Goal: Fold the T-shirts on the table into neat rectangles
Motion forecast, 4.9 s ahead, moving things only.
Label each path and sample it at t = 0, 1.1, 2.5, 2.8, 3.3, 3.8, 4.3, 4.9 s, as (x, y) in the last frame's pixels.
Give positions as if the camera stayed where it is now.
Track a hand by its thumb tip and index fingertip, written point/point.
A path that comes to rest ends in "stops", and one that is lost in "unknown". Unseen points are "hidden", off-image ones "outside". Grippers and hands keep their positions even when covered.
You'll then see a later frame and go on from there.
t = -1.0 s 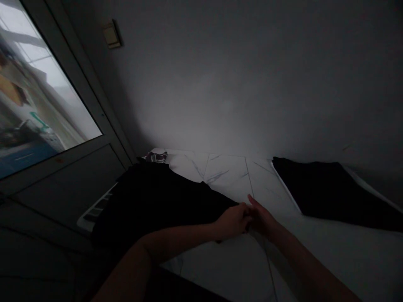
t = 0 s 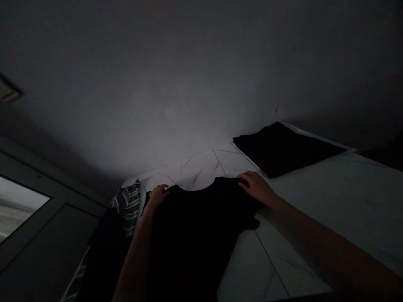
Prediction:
black short-sleeved T-shirt: (195, 242) (190, 238) (173, 143) (177, 171) (190, 194) (198, 189) stops
left hand: (166, 193)/(167, 188) (159, 193)/(162, 186) (108, 109)/(106, 109) (150, 153)/(149, 153) (182, 177)/(186, 175) (185, 170)/(189, 169) (199, 175)/(202, 173) (189, 171)/(192, 171)
right hand: (240, 184)/(237, 180) (232, 175)/(232, 175) (217, 64)/(221, 68) (203, 127)/(205, 126) (195, 177)/(186, 176) (204, 151)/(204, 155) (198, 164)/(200, 164) (201, 162)/(199, 163)

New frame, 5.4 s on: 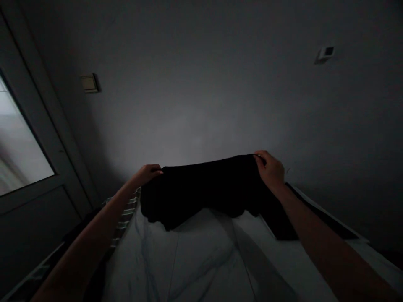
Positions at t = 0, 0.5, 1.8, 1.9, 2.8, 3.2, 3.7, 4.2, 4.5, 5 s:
black short-sleeved T-shirt: (208, 188) (203, 218) (202, 236) (202, 237) (207, 254) (205, 246) (206, 247) (207, 254) (207, 258) (198, 252)
right hand: (255, 156)/(252, 156) (285, 194)/(283, 196) (224, 186)/(224, 187) (223, 186)/(223, 187) (253, 204)/(254, 199) (257, 294)/(255, 279) outside outside/(262, 296) (215, 242)/(216, 226) (202, 213)/(202, 210)

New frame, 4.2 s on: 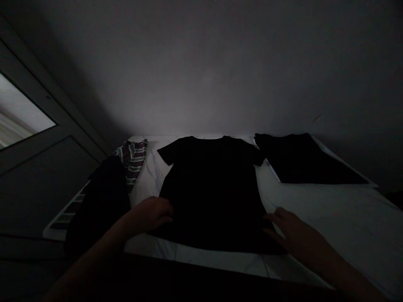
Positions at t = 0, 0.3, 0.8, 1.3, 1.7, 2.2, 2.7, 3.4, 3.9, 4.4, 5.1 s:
black short-sleeved T-shirt: (212, 190) (212, 192) (204, 188) (202, 179) (203, 177) (207, 182) (207, 184) (223, 193) (222, 195) (220, 195) (218, 189)
left hand: (171, 215)/(173, 214) (207, 178)/(205, 166) (171, 160)/(171, 160) (163, 147)/(159, 147) (166, 143)/(165, 140) (177, 183)/(173, 170) (166, 185)/(163, 185) (182, 223)/(190, 215) (191, 230)/(193, 221) (188, 156)/(192, 154) (194, 160)/(196, 152)
right hand: (260, 224)/(256, 216) (220, 182)/(221, 170) (209, 159)/(208, 157) (192, 152)/(197, 145) (193, 151)/(197, 145) (178, 144)/(176, 141) unknown

